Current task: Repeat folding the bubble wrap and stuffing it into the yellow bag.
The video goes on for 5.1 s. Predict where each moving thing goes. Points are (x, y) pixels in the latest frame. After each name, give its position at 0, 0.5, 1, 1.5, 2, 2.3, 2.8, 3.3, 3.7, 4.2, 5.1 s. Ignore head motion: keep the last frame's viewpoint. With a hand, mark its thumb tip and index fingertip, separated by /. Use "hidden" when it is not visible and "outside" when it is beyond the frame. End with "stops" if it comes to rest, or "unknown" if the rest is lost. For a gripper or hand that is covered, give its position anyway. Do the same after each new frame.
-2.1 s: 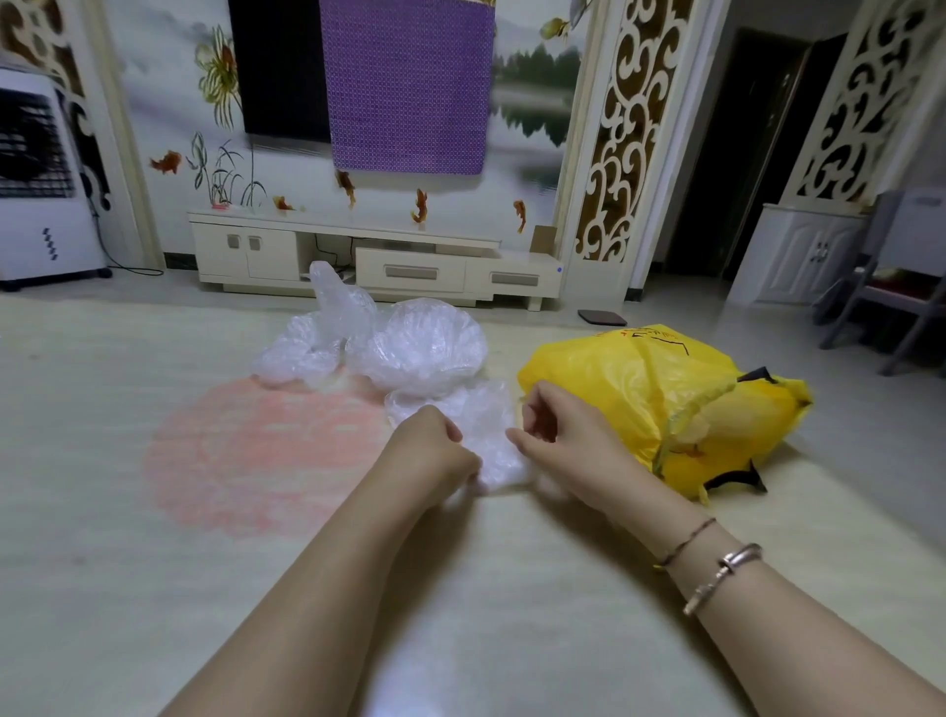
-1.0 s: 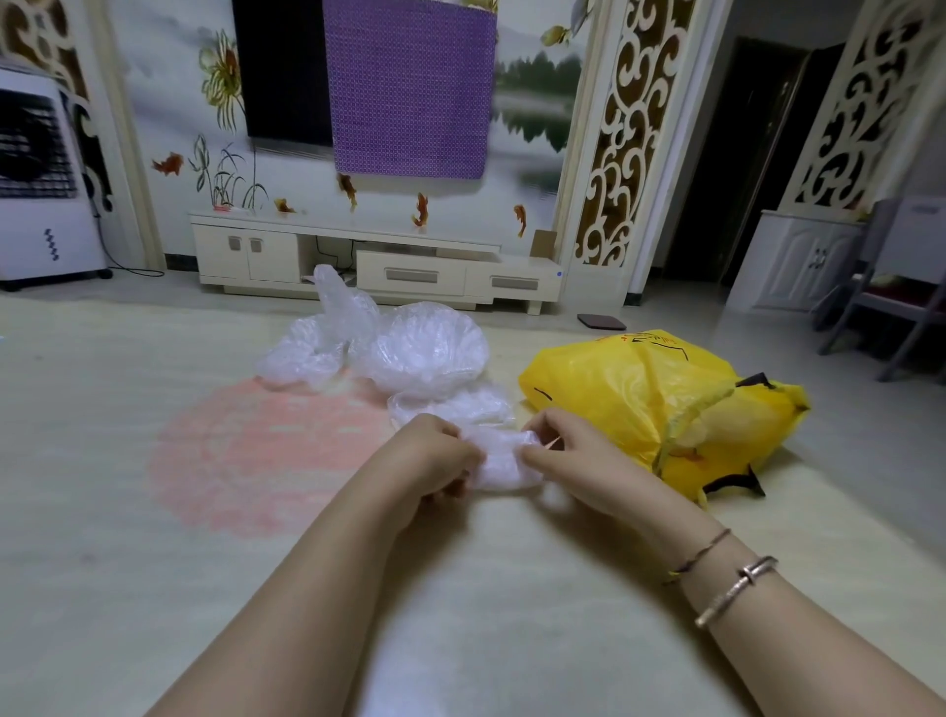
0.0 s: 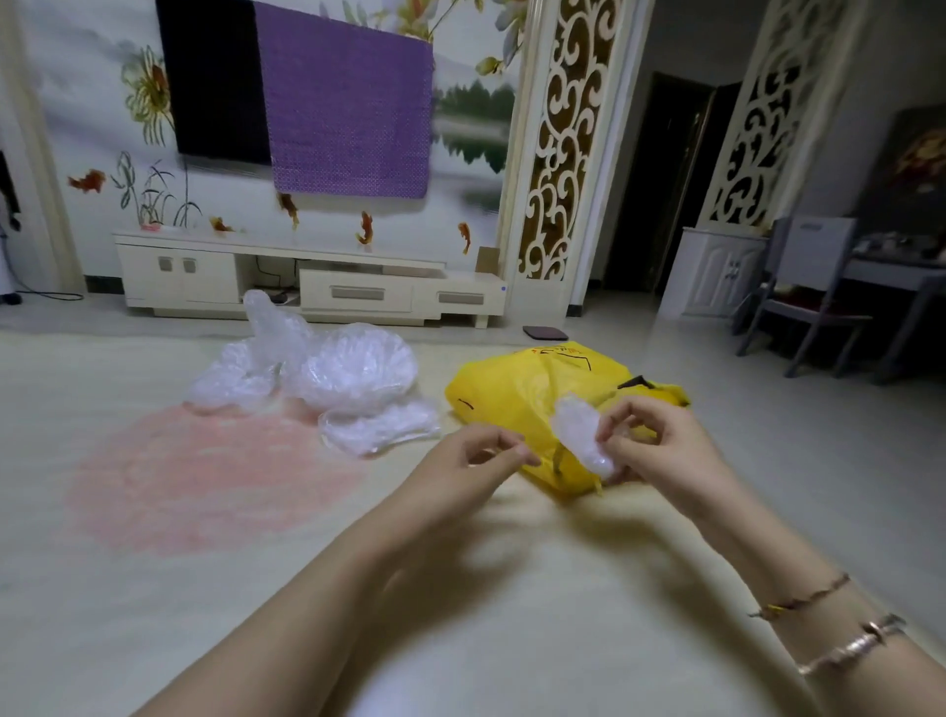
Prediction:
translucent plastic wrap: (380, 426) (380, 426) (380, 426) (380, 426) (388, 429) (396, 425) (405, 399) (433, 390) (457, 407) (442, 389) (461, 431)
yellow bag with black handles: (554, 399) (574, 403) (568, 404) (580, 408) stops
left hand: (530, 449)/(540, 464) (553, 451)/(574, 464) (541, 448)/(564, 469) (366, 425)/(393, 415) (381, 430)/(378, 429) (372, 424)/(379, 431) (391, 373)/(394, 378) (403, 379)/(404, 385) (460, 407)/(458, 406) (424, 375)/(421, 388) (436, 407)/(418, 391)
right hand: (612, 444)/(602, 442) (557, 453)/(544, 442) (587, 469)/(557, 458) (519, 439)/(482, 447) (417, 421)/(418, 430) (428, 426)/(431, 423) (446, 405)/(469, 396) (462, 405)/(475, 401) (449, 393)/(472, 384) (478, 378)/(478, 389) (496, 374)/(502, 378)

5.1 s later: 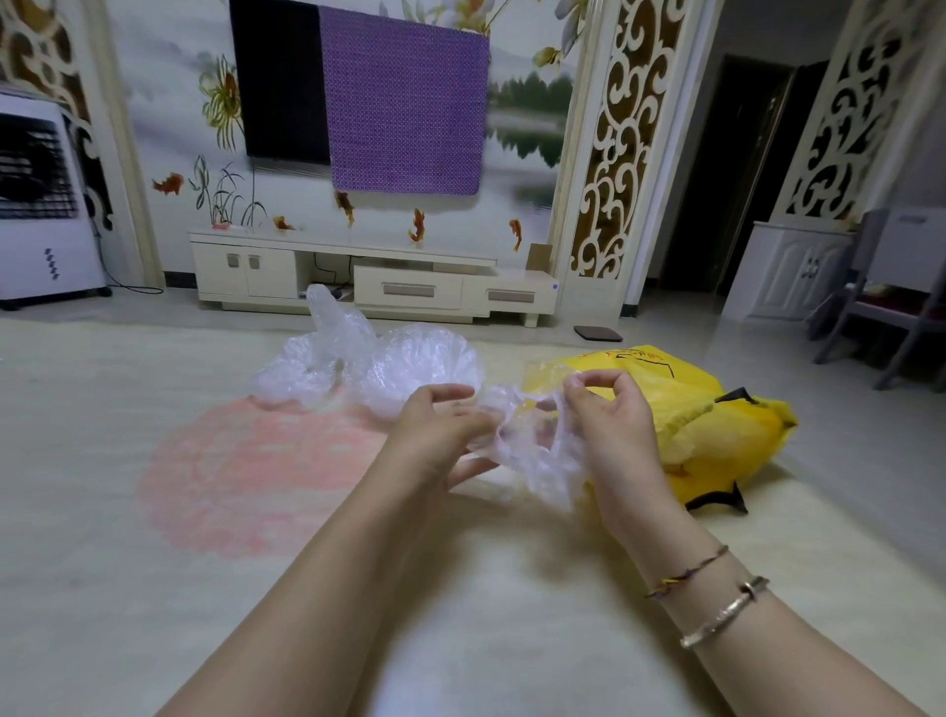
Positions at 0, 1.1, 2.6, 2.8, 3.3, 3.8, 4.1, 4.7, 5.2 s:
translucent plastic wrap: (532, 441) (489, 424) (484, 495) (500, 508) (481, 465) (468, 468) (490, 466) (451, 438) (471, 467)
left hand: (500, 411)/(479, 392) (470, 370)/(471, 375) (423, 482)/(448, 475) (494, 537)/(470, 498) (431, 445)/(426, 463) (395, 468)/(399, 447) (492, 376)/(469, 380) (454, 405)/(455, 396) (427, 458)/(418, 414)
right hand: (566, 377)/(573, 382) (524, 389)/(503, 430) (521, 520)/(522, 491) (543, 548)/(519, 499) (531, 439)/(545, 464) (516, 460)/(538, 457) (519, 439)/(538, 444) (526, 419)/(551, 362) (514, 495)/(496, 488)

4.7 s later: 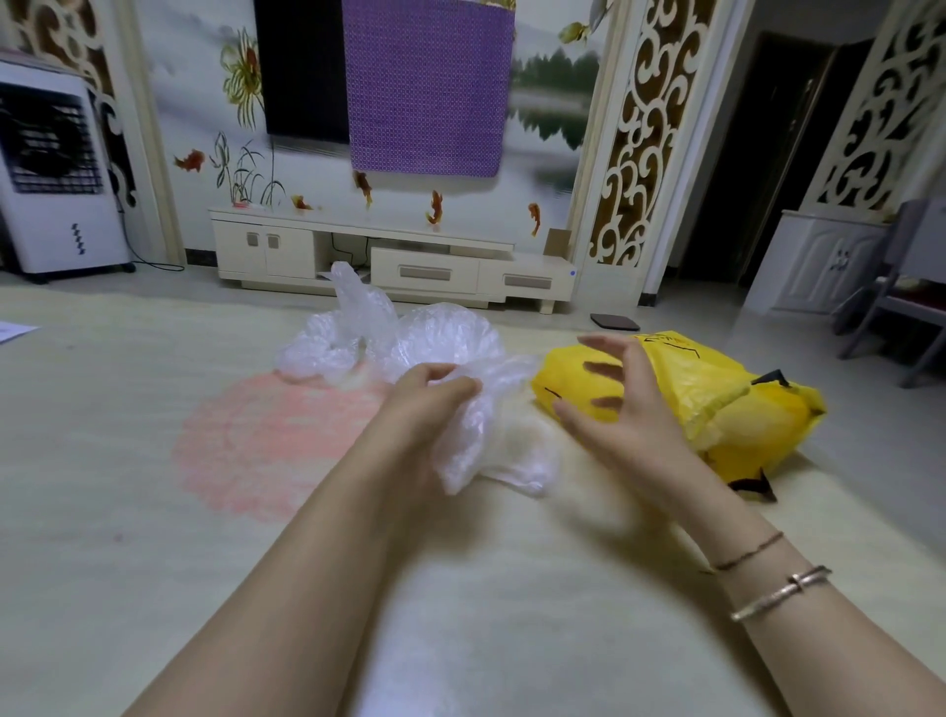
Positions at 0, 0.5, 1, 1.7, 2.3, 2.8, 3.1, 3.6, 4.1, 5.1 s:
translucent plastic wrap: (476, 414) (495, 443) (506, 433) (503, 453) (520, 434) (504, 438) (499, 445) (575, 381) (728, 456) hidden
left hand: (480, 381)/(480, 373) (450, 434)/(442, 391) (476, 420)/(485, 433) (490, 435)/(475, 413) (502, 438)/(491, 428) (473, 438)/(475, 436) (461, 438)/(475, 442) (532, 349)/(544, 380) (610, 408)/(629, 440) (621, 426)/(649, 435)
right hand: (552, 398)/(579, 341) (537, 473)/(519, 464) (516, 445)/(532, 460) (506, 478)/(507, 446) (515, 449)/(527, 433) (513, 426)/(523, 415) (514, 444)/(517, 442) (587, 377)/(608, 350) (732, 452)/(734, 437) (642, 424)/(631, 419)

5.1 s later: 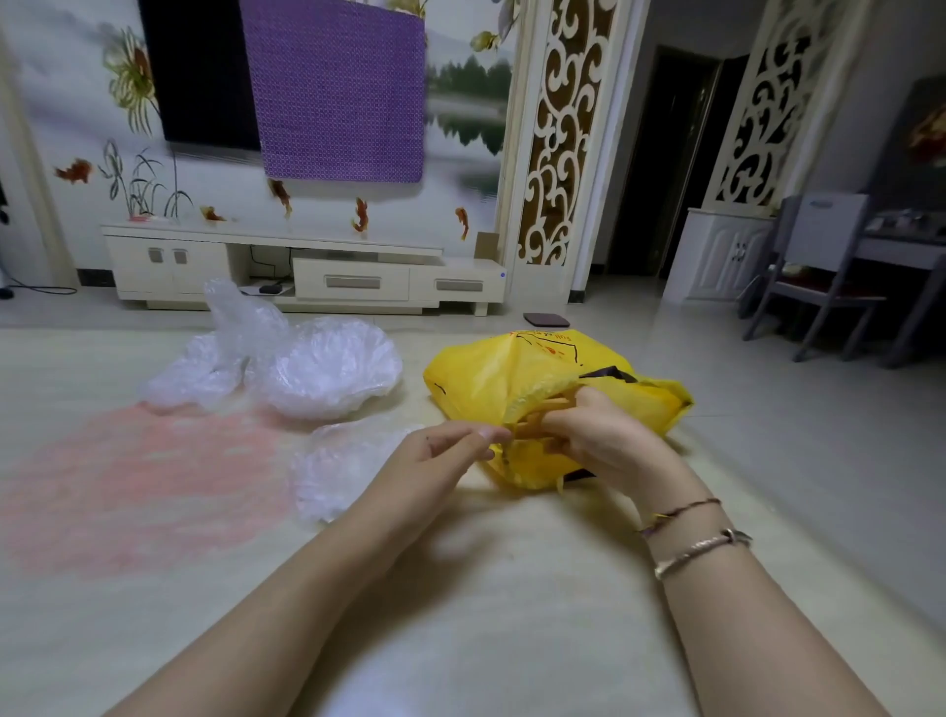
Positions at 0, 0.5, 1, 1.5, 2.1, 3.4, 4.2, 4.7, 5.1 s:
translucent plastic wrap: (343, 469) (399, 470) (365, 454) (366, 398) (372, 379) (340, 464) (329, 493) (331, 497) (338, 485)
left hand: (490, 430)/(519, 435) (383, 473)/(371, 455) (356, 430)/(362, 437) (385, 401)/(376, 392) (321, 381)/(318, 369) (251, 431)/(253, 439) (359, 533)/(359, 439) (352, 534)/(345, 457) (315, 497)/(327, 470)
right hand: (526, 423)/(517, 419) (479, 416)/(462, 454) (408, 463)/(427, 432) (409, 401)/(401, 398) (482, 355)/(462, 374) (428, 405)/(432, 416) (368, 508)/(384, 427) (407, 480)/(387, 459) (377, 512)/(389, 473)

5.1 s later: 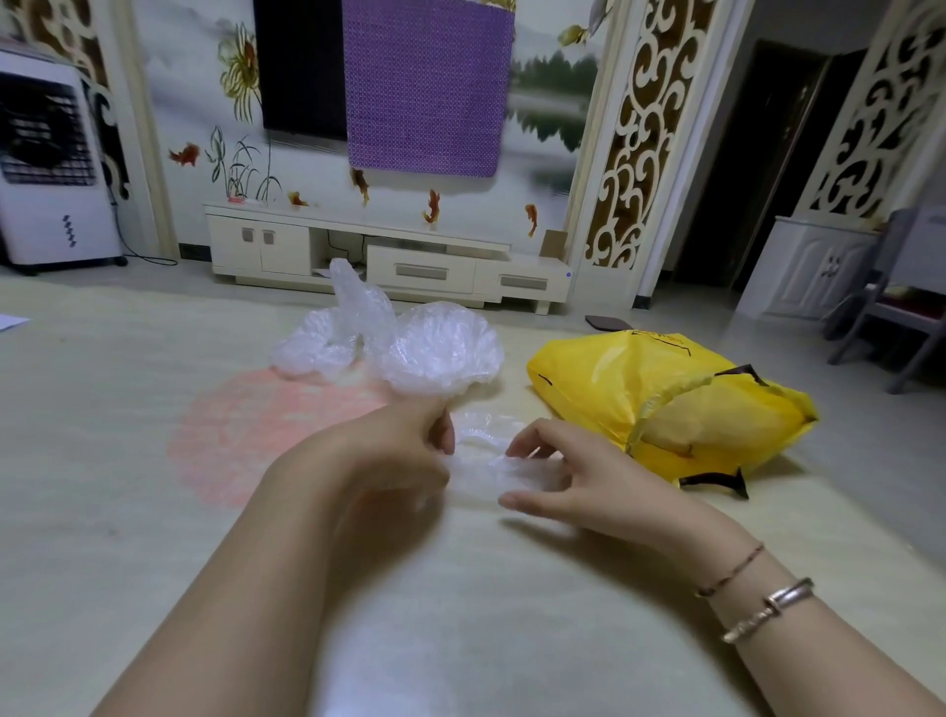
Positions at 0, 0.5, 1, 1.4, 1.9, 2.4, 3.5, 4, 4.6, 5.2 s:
translucent plastic wrap: (491, 461) (472, 446) (461, 458) (508, 467) (486, 435) (491, 452) (498, 439) (503, 444) (483, 447) (521, 414)
left hand: (439, 472)/(450, 447) (412, 425)/(421, 436) (375, 431)/(376, 404) (539, 381)/(532, 401) (459, 403)/(448, 380) (449, 406)/(453, 382) (482, 446)/(465, 419) (523, 459)/(499, 414) (457, 447)/(468, 451) (527, 412)/(503, 403)
right hand: (501, 493)/(508, 458) (517, 432)/(529, 457) (511, 445)/(531, 449) (546, 423)/(566, 443) (512, 467)/(513, 357) (518, 485)/(506, 473) (511, 473)/(499, 447) (518, 463)/(506, 460) (494, 423)/(506, 427) (539, 402)/(560, 389)

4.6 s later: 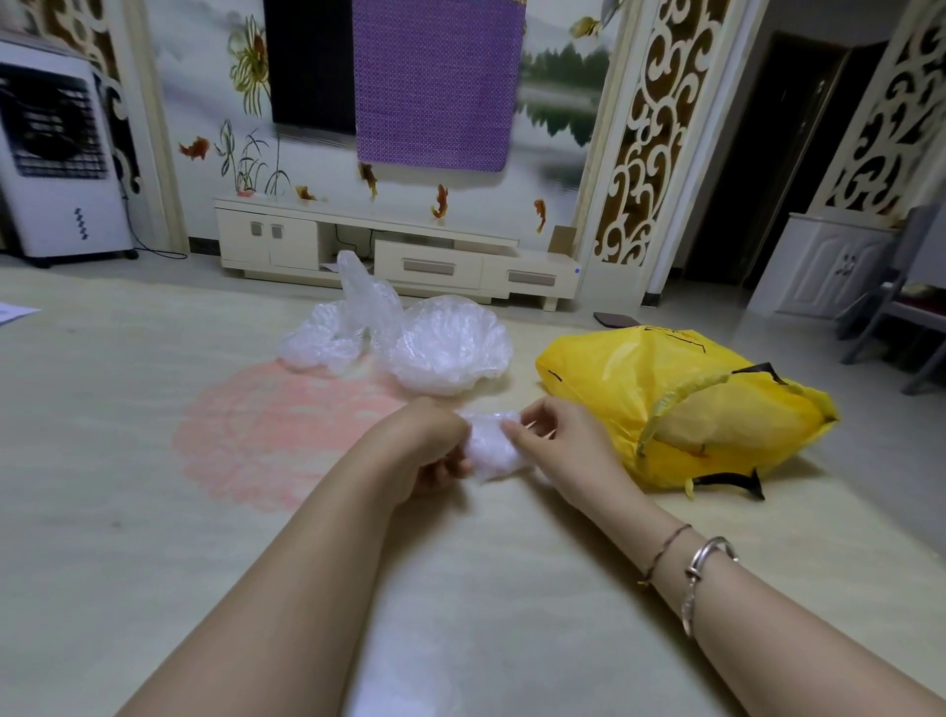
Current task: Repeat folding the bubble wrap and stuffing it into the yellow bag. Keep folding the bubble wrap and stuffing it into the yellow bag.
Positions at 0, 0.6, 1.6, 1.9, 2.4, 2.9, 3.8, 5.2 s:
translucent plastic wrap: (492, 445) (531, 411) hidden hidden hidden hidden hidden hidden
translucent plastic wrap: (448, 343) (448, 343) (448, 343) (448, 343) (448, 343) (470, 351) (538, 381) (511, 440)
yellow bag with black handles: (681, 402) (681, 402) (698, 394) stops
left hand: (466, 444)/(477, 449) (538, 410)/(513, 400) (639, 421)/(657, 429) (637, 427)/(650, 436) (495, 397)/(493, 374) (484, 368)/(489, 378) (465, 380)/(465, 396) (430, 349)/(412, 393)
right hand: (503, 421)/(516, 424) (550, 399)/(572, 386) (635, 429)/(617, 418) (656, 453)/(633, 444) (671, 413)/(635, 430) (564, 432)/(544, 416) (605, 371)/(595, 379) (573, 388)/(576, 413)

